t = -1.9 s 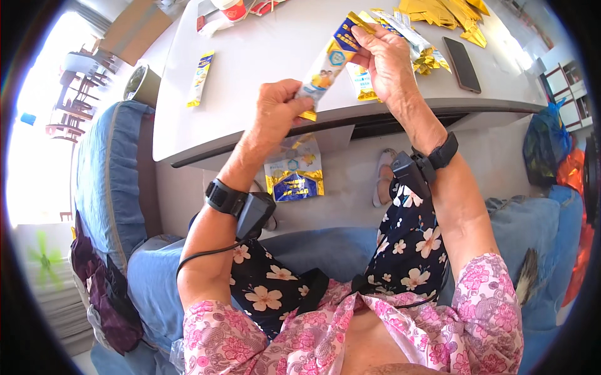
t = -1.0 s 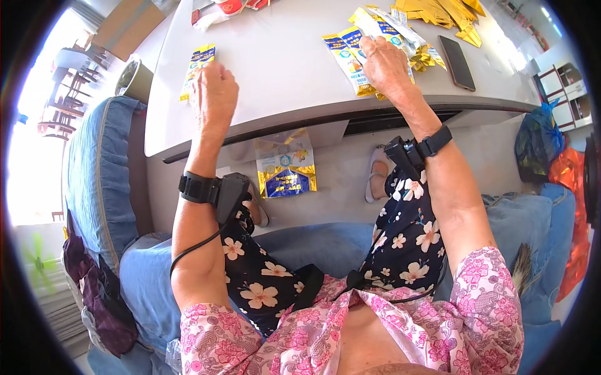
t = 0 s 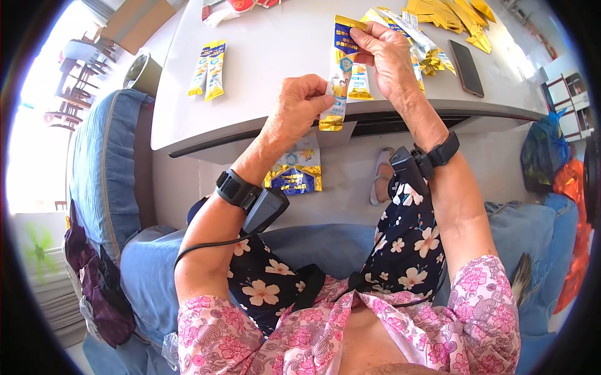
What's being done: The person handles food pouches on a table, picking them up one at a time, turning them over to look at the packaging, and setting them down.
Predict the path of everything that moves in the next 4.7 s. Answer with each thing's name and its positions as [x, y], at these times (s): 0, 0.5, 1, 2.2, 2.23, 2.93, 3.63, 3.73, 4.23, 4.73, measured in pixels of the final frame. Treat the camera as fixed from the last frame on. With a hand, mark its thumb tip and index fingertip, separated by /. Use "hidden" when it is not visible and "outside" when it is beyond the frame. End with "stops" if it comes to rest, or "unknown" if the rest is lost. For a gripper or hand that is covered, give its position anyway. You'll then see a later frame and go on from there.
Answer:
blue, white and gold stick pouch: [341, 72] [321, 90] [321, 84] [216, 72] stops
blue, white and gold stick pouch: [358, 80] [358, 80] [358, 80] [322, 65] [320, 65] [336, 82] [224, 58] [229, 59] [235, 51] [234, 55]
blue, white and gold stick pouch: [409, 56] [409, 56] [409, 56] [409, 56] [409, 56] [409, 56] [399, 46] [397, 46] [404, 42] [343, 52]
left hand: [331, 97]/[333, 95] [313, 63]/[314, 64] [327, 72]/[324, 71] [324, 88]/[317, 88] [324, 87]/[320, 86] [323, 110]/[326, 100] [210, 75]/[208, 71] [217, 73]/[211, 71] [255, 72]/[254, 69] [336, 82]/[334, 82]
right hand: [354, 28]/[346, 27] [326, 51]/[322, 54] [336, 44]/[331, 45] [326, 75]/[331, 61] [325, 74]/[330, 60] [338, 44]/[338, 34] [397, 47]/[402, 34] [395, 51]/[397, 37] [409, 43]/[405, 27] [354, 45]/[347, 28]

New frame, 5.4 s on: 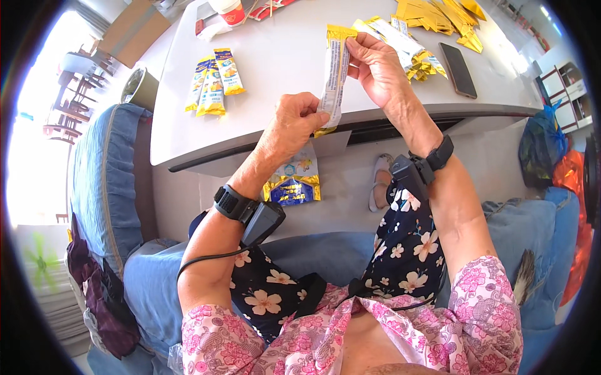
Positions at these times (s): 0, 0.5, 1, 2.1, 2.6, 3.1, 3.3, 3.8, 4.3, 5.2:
blue, white and gold stick pouch: [333, 80] [336, 76] [332, 76] [312, 55] [325, 73] [323, 74] [311, 95] [304, 100] [315, 84] [209, 91]
left hand: [327, 116]/[324, 117] [338, 112]/[332, 96] [324, 102]/[319, 98] [303, 87]/[306, 81] [315, 96]/[318, 89] [315, 93]/[313, 89] [294, 69]/[295, 68] [294, 75]/[294, 79] [325, 99]/[318, 97] [240, 85]/[232, 87]
right hand: [350, 39]/[342, 38] [365, 31]/[342, 28] [354, 35]/[330, 30] [393, 18]/[315, 27] [384, 19]/[311, 30] [342, 40]/[328, 40] [322, 55]/[312, 62] [309, 70]/[302, 72] [338, 45]/[330, 46] [329, 59]/[328, 56]

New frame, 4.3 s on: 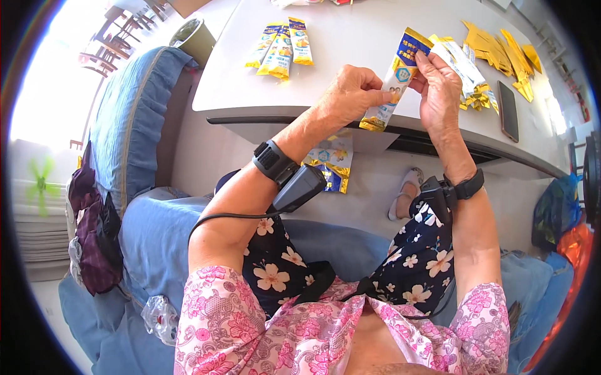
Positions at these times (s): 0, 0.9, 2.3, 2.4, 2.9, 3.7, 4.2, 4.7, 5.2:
blue, white and gold stick pouch: [397, 80] [281, 53] [256, 42] [258, 39] [261, 45] stops
blue, white and gold stick pouch: hidden hidden [459, 60] [462, 51] [404, 36] [386, 86] [396, 80] [398, 81] [404, 67]
left hand: [394, 97]/[386, 93] [309, 58]/[299, 58] [275, 47]/[260, 31] [281, 43]/[266, 33] [377, 62]/[376, 66] [382, 90]/[379, 95] [395, 97]/[394, 101] [393, 95]/[391, 100] [394, 82]/[394, 88]
right hand: [419, 53]/[411, 51] [405, 62]/[402, 59] [469, 75]/[471, 67] [471, 68]/[473, 61] [425, 59]/[408, 51] [412, 51]/[397, 47] [424, 50]/[411, 41] [419, 50]/[409, 43] [470, 49]/[399, 31]

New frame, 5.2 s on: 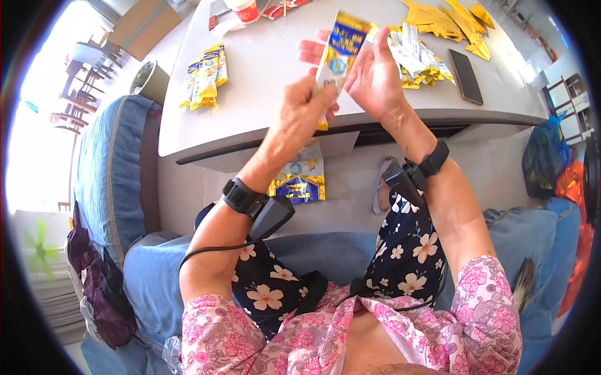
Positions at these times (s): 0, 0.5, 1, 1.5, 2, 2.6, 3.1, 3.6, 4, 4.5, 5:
blue, white and gold stick pouch: [335, 67] [328, 66] [331, 69] [360, 62] [367, 63] [359, 67] [361, 65] [337, 45] [244, 70] [237, 72] [237, 72]
blue, white and gold stick pouch: hidden hidden hidden hidden hidden hidden hidden hidden [400, 52] [397, 49] [307, 55]
left hand: [327, 86]/[331, 90] [321, 85]/[331, 96] [326, 88]/[334, 97] [324, 94]/[328, 105] [328, 88]/[333, 99] [326, 99]/[330, 109] [323, 99]/[327, 108] [289, 76]/[296, 80] [233, 81]/[237, 85] [228, 78]/[222, 75] [286, 60]/[292, 61]
right hand: [396, 27]/[324, 33] [398, 25]/[317, 33] [398, 26]/[321, 29] [385, 28]/[358, 25] [404, 30]/[379, 23] [378, 28]/[361, 25] [381, 29]/[368, 25] [383, 28]/[364, 21] [399, 56]/[399, 45] [404, 57]/[401, 45] [334, 72]/[320, 69]

